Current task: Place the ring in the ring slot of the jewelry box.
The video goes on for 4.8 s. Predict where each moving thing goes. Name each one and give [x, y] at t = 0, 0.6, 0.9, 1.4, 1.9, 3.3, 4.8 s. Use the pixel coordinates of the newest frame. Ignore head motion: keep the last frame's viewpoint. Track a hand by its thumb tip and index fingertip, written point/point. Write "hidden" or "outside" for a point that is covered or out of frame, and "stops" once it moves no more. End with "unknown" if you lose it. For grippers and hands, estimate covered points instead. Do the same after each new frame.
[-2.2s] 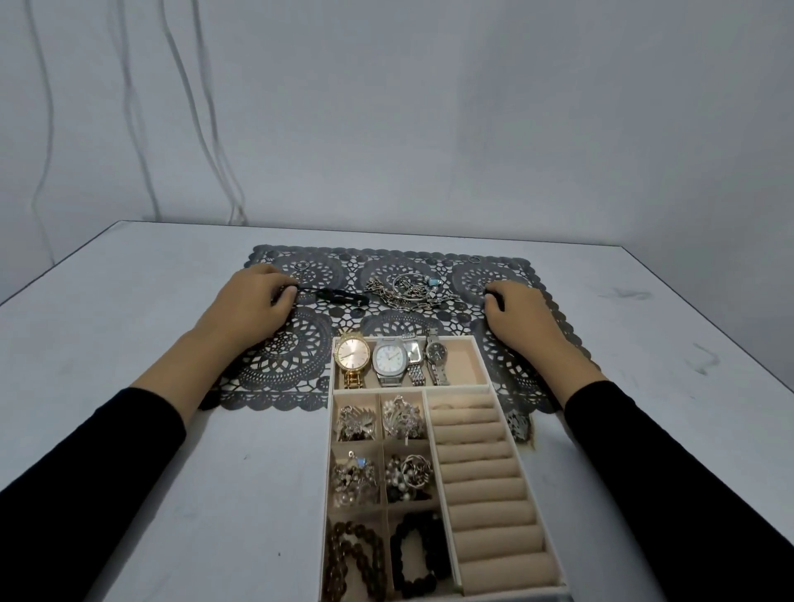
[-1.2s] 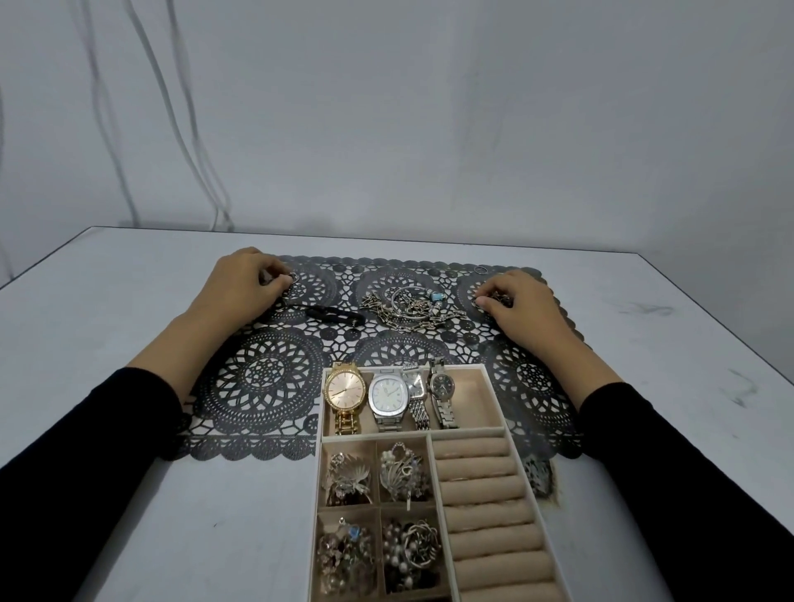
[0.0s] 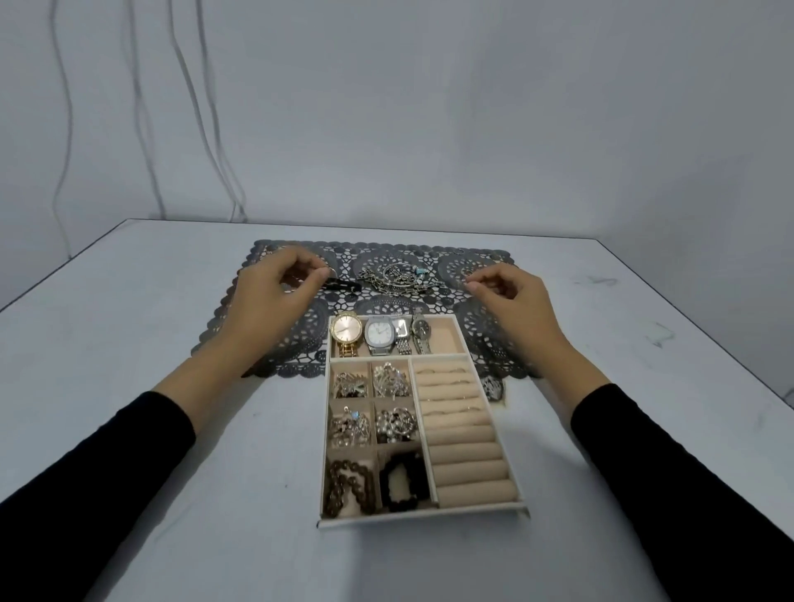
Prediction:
thin metal ring: [463, 285] [471, 348] [470, 382] [469, 414] [468, 418] stops
thin metal ring: [331, 276] [392, 339] [420, 368] [426, 379] [425, 378] [436, 402] [440, 417]
left hand: [325, 271]/[327, 267] [387, 345]/[390, 333] [414, 373]/[419, 363] [420, 383]/[422, 375] [419, 384]/[421, 375] [438, 403]/[439, 394] [450, 427]/[450, 415]
right hand: [470, 285]/[467, 281] [487, 357]/[481, 350] [484, 393]/[479, 385] [480, 418]/[475, 414] [479, 425]/[473, 423] [500, 354]/[496, 333] [495, 368]/[490, 343]

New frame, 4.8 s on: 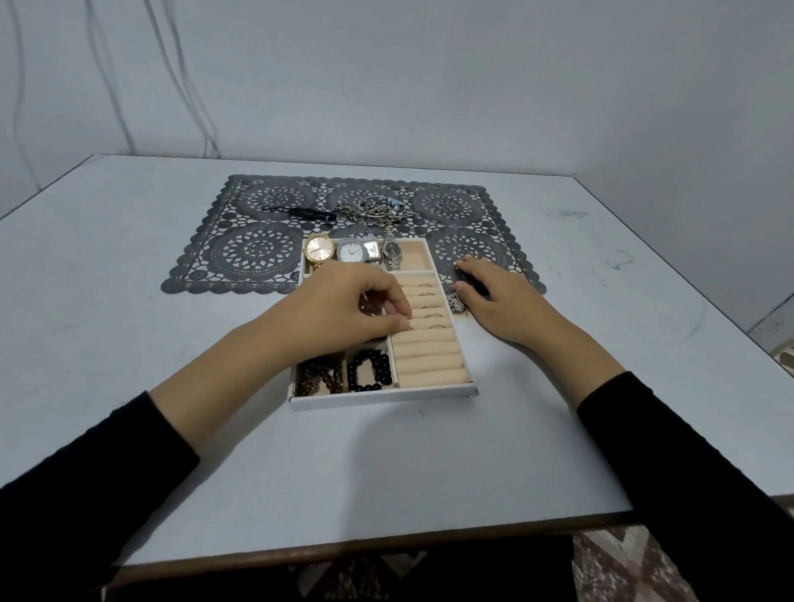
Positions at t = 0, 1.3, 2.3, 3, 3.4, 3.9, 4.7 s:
thin metal ring: hidden hidden hidden hidden [297, 195] [293, 185] [325, 208]
left hand: [411, 323]/[411, 314] [320, 230]/[325, 224] [276, 190]/[275, 186] [294, 192]/[294, 188] [297, 195]/[295, 194] [290, 186]/[295, 184] [320, 206]/[320, 197]
right hand: [459, 283]/[457, 263] [463, 252]/[463, 241] [457, 200]/[453, 200] [453, 204]/[451, 201] [453, 203]/[450, 198] [458, 194]/[451, 190] [453, 212]/[452, 200]

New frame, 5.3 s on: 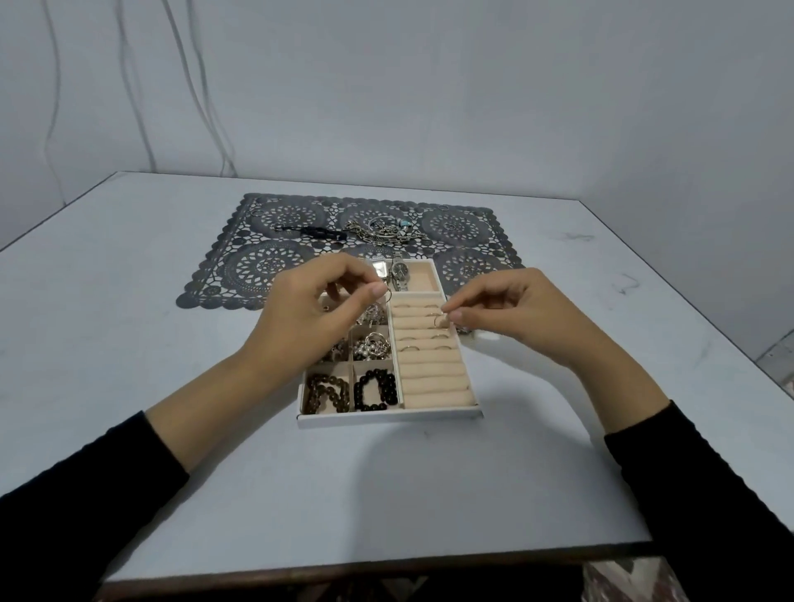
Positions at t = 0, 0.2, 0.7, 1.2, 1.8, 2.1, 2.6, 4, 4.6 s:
thin metal ring: [442, 320] [444, 340] [443, 359] stops
thin metal ring: [385, 295] [384, 293] [388, 297] [390, 302] [417, 347] [421, 356] [419, 360] [412, 363] [412, 363]
left hand: [380, 290]/[381, 282] [382, 286]/[380, 282] [384, 290]/[381, 287] [388, 295]/[387, 292] [423, 339]/[420, 333] [430, 349]/[427, 341] [426, 355]/[426, 345] [396, 296]/[399, 287] [280, 229]/[277, 219]
right hand: [455, 319]/[447, 308] [454, 336]/[445, 327] [448, 357]/[438, 352] [444, 361]/[437, 351] [471, 287]/[473, 264] [463, 297]/[467, 273] [463, 297]/[467, 274] [469, 284]/[468, 281] [450, 239]/[456, 236]

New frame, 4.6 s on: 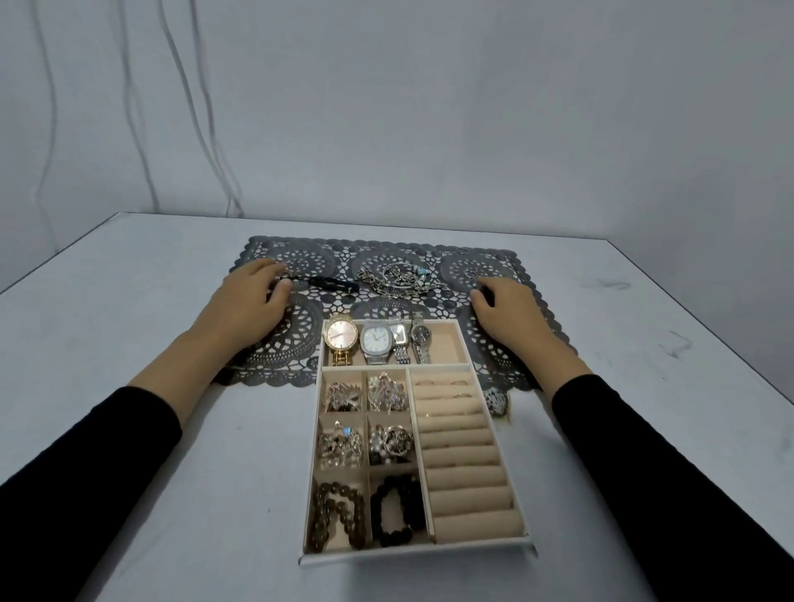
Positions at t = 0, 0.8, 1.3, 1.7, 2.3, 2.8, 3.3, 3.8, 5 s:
thin metal ring: hidden hidden hidden [467, 271] [464, 270] [468, 277] [493, 329] [489, 456] [481, 485]
thin metal ring: hidden hidden hidden [287, 266] [286, 263] [303, 272] [370, 349] [420, 424] [424, 426]
left hand: [286, 280]/[283, 267] [285, 260]/[287, 261] [280, 269]/[288, 263] [280, 264]/[285, 261] [281, 265]/[284, 259] [297, 269]/[300, 270] [362, 346]/[368, 340] [414, 418]/[419, 410] [417, 418]/[422, 410]
right hand: [474, 289]/[479, 284] [473, 266]/[472, 263] [474, 269]/[470, 268] [468, 270]/[467, 270] [467, 273]/[467, 267] [476, 278]/[471, 270] [505, 332]/[500, 317] [502, 446]/[492, 436] [486, 484]/[478, 464]

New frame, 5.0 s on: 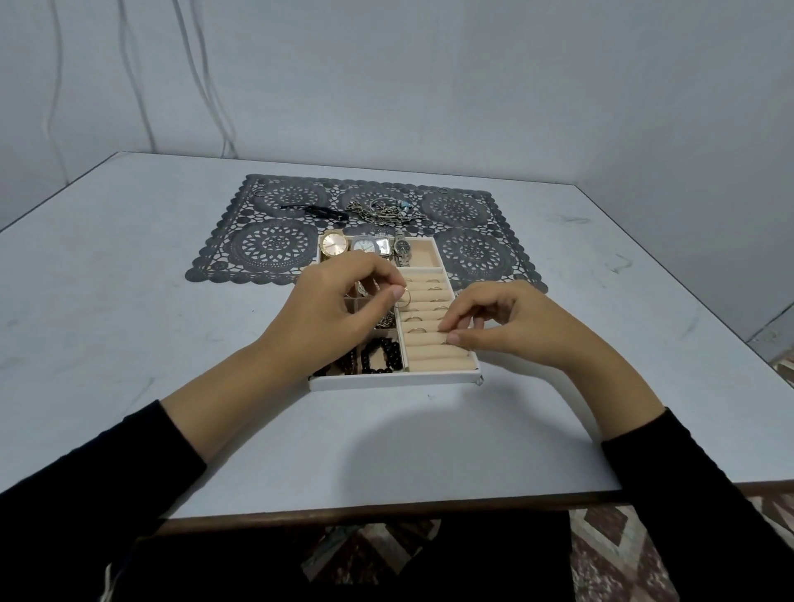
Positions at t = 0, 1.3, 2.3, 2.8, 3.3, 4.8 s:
thin metal ring: [402, 299] [424, 340] stops
left hand: [396, 288]/[400, 283] [427, 333]/[434, 330] [429, 337]/[431, 328] [325, 227]/[330, 223] [275, 201]/[263, 189] [293, 194]/[292, 192]
right hand: [450, 342]/[444, 329] [462, 271]/[465, 251] [463, 271]/[465, 252] [462, 246]/[465, 235] [433, 216]/[440, 209] [434, 197]/[435, 197]

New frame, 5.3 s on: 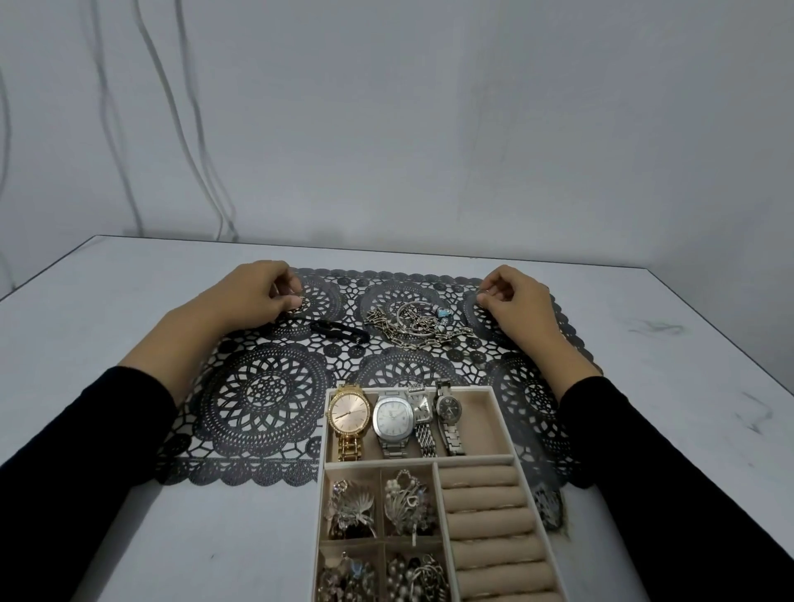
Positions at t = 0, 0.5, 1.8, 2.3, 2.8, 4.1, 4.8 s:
thin metal ring: [478, 297] [489, 301] outside outside outside outside outside
thin metal ring: [303, 297] [302, 298] outside outside outside outside outside
left hand: [299, 297]/[295, 291] [295, 298]/[299, 295] outside outside outside outside outside
right hand: [481, 297]/[483, 292] [493, 301]/[490, 295] outside outside outside [563, 457]/[561, 409] [550, 459]/[544, 417]

